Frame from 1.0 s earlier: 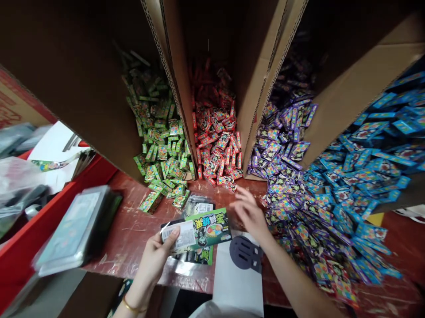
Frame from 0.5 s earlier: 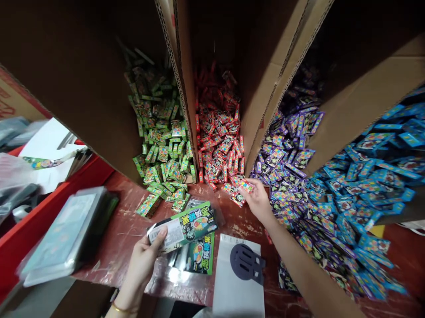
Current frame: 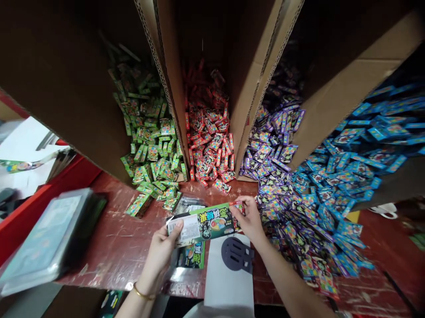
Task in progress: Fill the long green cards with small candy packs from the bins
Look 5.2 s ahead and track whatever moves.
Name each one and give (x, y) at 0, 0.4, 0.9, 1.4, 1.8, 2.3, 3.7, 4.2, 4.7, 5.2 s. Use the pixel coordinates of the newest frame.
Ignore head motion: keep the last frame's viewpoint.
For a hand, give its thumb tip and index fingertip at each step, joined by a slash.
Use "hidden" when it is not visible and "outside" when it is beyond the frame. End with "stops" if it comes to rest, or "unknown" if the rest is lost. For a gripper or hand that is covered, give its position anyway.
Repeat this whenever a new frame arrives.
long green card in clear sleeve: (203, 224) (202, 220) (199, 215) (209, 222) (222, 230) (230, 218) (232, 272) (232, 287) (224, 286) (222, 288)
small purple candy pack: hidden hidden (267, 180) (270, 199) (254, 218) (268, 208) hidden hidden hidden hidden
small blue candy pack: hidden hidden hidden hidden hidden hidden (246, 201) (247, 226) (240, 222) (232, 225)
left hand: (185, 223)/(187, 224) (189, 215)/(189, 217) (188, 215)/(185, 216) (193, 219)/(193, 218) (200, 222)/(200, 224) (225, 220)/(206, 199) (227, 239)/(227, 244) (228, 255)/(228, 252) (219, 253)/(221, 254) (217, 252)/(220, 256)
right hand: (232, 208)/(236, 203) (239, 194)/(238, 196) (265, 180)/(267, 177) (271, 206)/(276, 195) (253, 219)/(254, 216) (261, 220)/(267, 213) (258, 201)/(256, 187) (234, 215)/(234, 215) (231, 226)/(229, 214) (223, 222)/(226, 210)

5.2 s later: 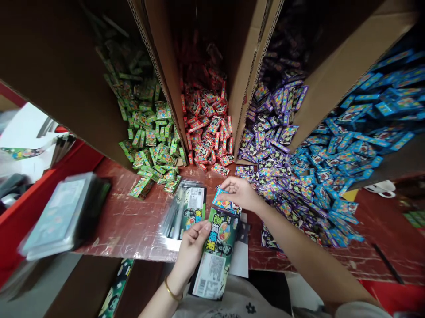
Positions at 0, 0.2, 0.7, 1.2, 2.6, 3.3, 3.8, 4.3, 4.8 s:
long green card in clear sleeve: (216, 253) (215, 250) (215, 254) (219, 253) (201, 261) (198, 265) (198, 270) (207, 261) (212, 258)
small blue candy pack: (227, 201) (226, 200) (225, 206) (230, 207) (207, 220) hidden hidden hidden hidden
left hand: (212, 224)/(215, 227) (211, 224)/(215, 227) (211, 227)/(215, 228) (215, 229)/(218, 228) (198, 232)/(193, 214) (192, 232)/(190, 229) (190, 227)/(192, 227) (208, 224)/(207, 222) (218, 219)/(216, 219)
right hand: (218, 198)/(221, 188) (222, 201)/(218, 193) (224, 205)/(220, 196) (230, 207)/(223, 199) (210, 226)/(206, 219) (205, 231)/(203, 228) (200, 225)/(200, 223) (230, 213)/(227, 208) (234, 210)/(233, 208)

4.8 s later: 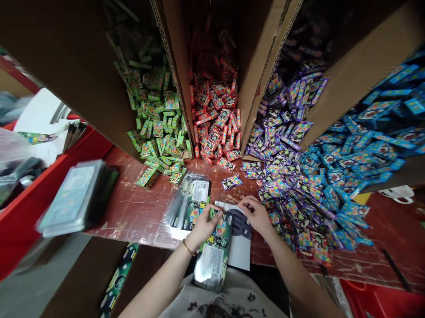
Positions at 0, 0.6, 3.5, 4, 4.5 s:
right hand: (238, 205)/(236, 203) (234, 205)/(239, 187) unknown

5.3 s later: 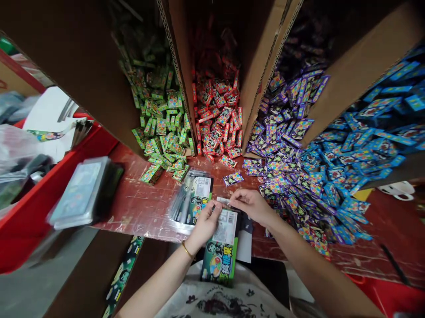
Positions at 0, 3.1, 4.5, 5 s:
long green card in clear sleeve: (199, 200) (201, 202) (216, 231) (217, 210)
left hand: (222, 204)/(222, 212) (202, 216)/(185, 193) unknown

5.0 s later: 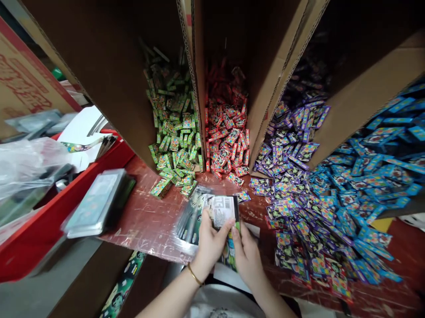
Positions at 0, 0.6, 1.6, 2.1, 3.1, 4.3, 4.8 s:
long green card in clear sleeve: (224, 230) (208, 258) (194, 210) (202, 212) (185, 203) (209, 209) (213, 215)
small red candy pack: (234, 179) (234, 179) (234, 179) (234, 179) (239, 179) (247, 205) hidden
left hand: (226, 215)/(220, 210) (190, 253)/(192, 253) (182, 213)/(183, 212) (191, 213)/(190, 211) (178, 206)/(177, 207) (200, 211)/(199, 211) (205, 215)/(205, 217)
right hand: (234, 229)/(229, 220) (190, 220)/(188, 221) (226, 193)/(227, 188) (233, 192)/(235, 195) (243, 180)/(242, 177) (247, 195)/(247, 191) (239, 212)/(240, 211)

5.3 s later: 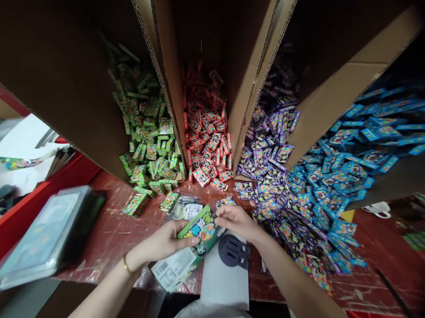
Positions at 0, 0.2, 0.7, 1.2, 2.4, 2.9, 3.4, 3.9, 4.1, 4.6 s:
long green card in clear sleeve: (188, 247) (180, 245) (187, 238) (189, 245) (218, 266) (216, 259) (228, 236) (236, 249) (233, 266) (215, 279)
small purple candy pack: (225, 202) (224, 202) (230, 209) (224, 208) (233, 208) (229, 206) hidden hidden hidden hidden
small blue candy pack: hidden hidden hidden hidden hidden hidden (311, 166) (290, 187) (249, 205) (218, 230)
left hand: (193, 246)/(194, 232) (191, 234)/(193, 230) (183, 217)/(186, 217) (187, 222)/(190, 221) (221, 237)/(228, 241) (216, 230)/(222, 232) (225, 215)/(226, 215) (235, 219)/(234, 225) (231, 228)/(230, 232) (211, 245)/(205, 226)
right hand: (220, 213)/(222, 213) (225, 204)/(224, 194) (231, 214)/(230, 203) (228, 211)/(221, 203) (225, 214)/(225, 211) (224, 214)/(226, 207) (298, 161)/(299, 163) (294, 187)/(293, 178) (251, 201)/(254, 186) (217, 234)/(211, 225)

